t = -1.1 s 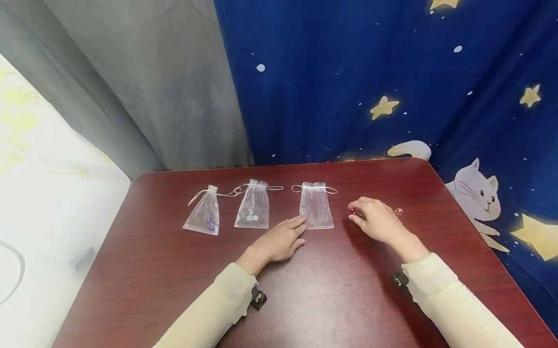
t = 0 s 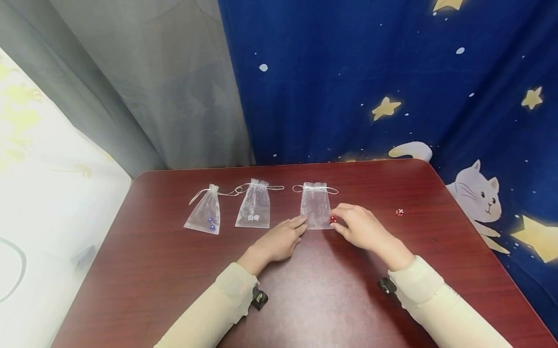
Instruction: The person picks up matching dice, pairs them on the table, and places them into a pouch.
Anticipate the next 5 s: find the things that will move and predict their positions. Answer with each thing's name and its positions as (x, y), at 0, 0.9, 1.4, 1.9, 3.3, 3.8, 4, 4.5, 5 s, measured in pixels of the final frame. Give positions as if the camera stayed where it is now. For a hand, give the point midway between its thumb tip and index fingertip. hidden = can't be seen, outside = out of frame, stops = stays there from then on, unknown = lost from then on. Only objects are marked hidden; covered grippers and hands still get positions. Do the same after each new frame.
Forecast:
red die: (333, 219) (316, 230) (308, 241) (303, 253) (302, 262) stops
right hand: (325, 221) (308, 233) (300, 244) (294, 256) (304, 244) (317, 230) (321, 229) (334, 226) (341, 224)

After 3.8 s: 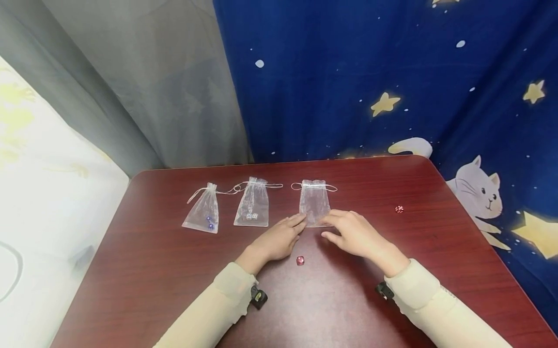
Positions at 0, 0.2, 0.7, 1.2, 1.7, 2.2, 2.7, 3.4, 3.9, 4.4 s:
right hand: (316, 229) (320, 227) (333, 224) (340, 222) (349, 221) (358, 216) (368, 214) (379, 211) (388, 209) (393, 208)

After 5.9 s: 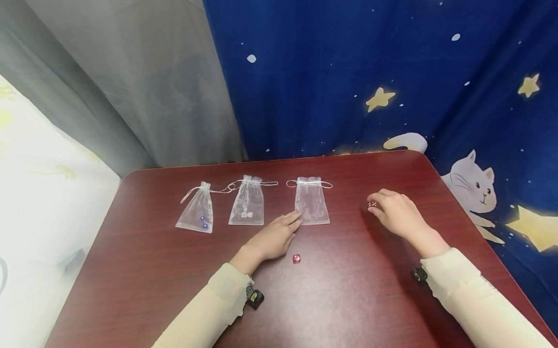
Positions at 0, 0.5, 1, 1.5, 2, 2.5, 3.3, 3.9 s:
red die: (372, 205) (362, 209) (353, 215) (345, 221) (335, 229) (327, 239) (317, 251) (317, 251)
right hand: (365, 205) (356, 209) (345, 216) (337, 223) (327, 231) (318, 241) (308, 256) (309, 256)

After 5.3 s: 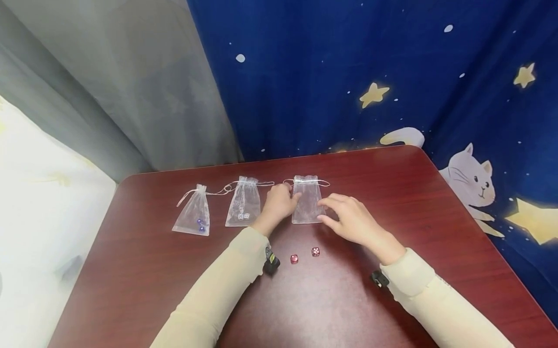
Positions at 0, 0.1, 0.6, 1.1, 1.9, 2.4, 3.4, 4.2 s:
sheer white drawstring pouch: (307, 201) (307, 201) (306, 200) (303, 200) (302, 202) (296, 207) (291, 211) (288, 221)
left hand: (291, 193) (292, 195) (291, 199) (288, 194) (285, 198) (278, 203) (272, 198) (273, 208)
right hand: (313, 212) (314, 212) (316, 212) (315, 209) (318, 195) (314, 193) (301, 203) (296, 212)

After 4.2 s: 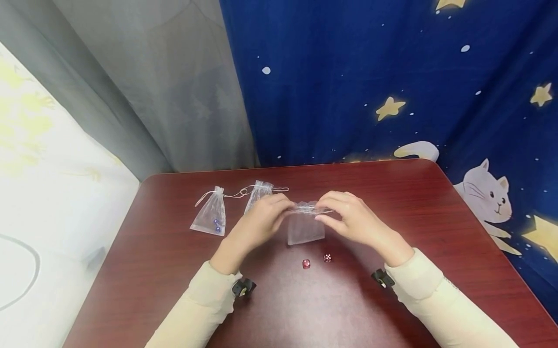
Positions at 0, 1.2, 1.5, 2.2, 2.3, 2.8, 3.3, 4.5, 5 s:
red die: (306, 263) (306, 263) (306, 262) (306, 261) (305, 254) (302, 224) (307, 201) (294, 234) (297, 234)
sheer white drawstring pouch: (305, 223) (300, 217) (300, 216) (299, 217) (300, 217) (296, 217) stops
right hand: (312, 215) (298, 249) (297, 261) (300, 265) (298, 258) (294, 226) (300, 201) (318, 217) (318, 235)

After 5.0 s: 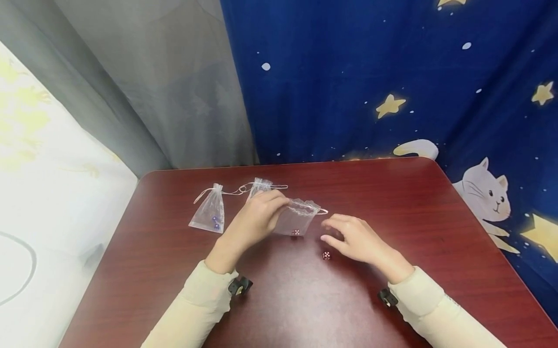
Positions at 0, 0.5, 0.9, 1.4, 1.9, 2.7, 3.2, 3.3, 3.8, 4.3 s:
red die: (296, 232) (298, 232) (298, 232) (298, 233) (296, 233) (301, 235) (299, 234) (299, 232) (310, 235) (310, 227)
red die: (326, 255) (326, 255) (327, 255) (326, 236) (327, 216) (315, 204) (306, 235) (306, 233) (317, 235) (316, 226)
sheer white drawstring pouch: (296, 218) (296, 218) (297, 219) (296, 219) (295, 219) (300, 221) (303, 221) (303, 221) (306, 222) (310, 214)
right hand: (317, 233) (315, 255) (318, 261) (316, 240) (317, 219) (309, 208) (315, 221) (317, 222) (324, 205) (345, 196)

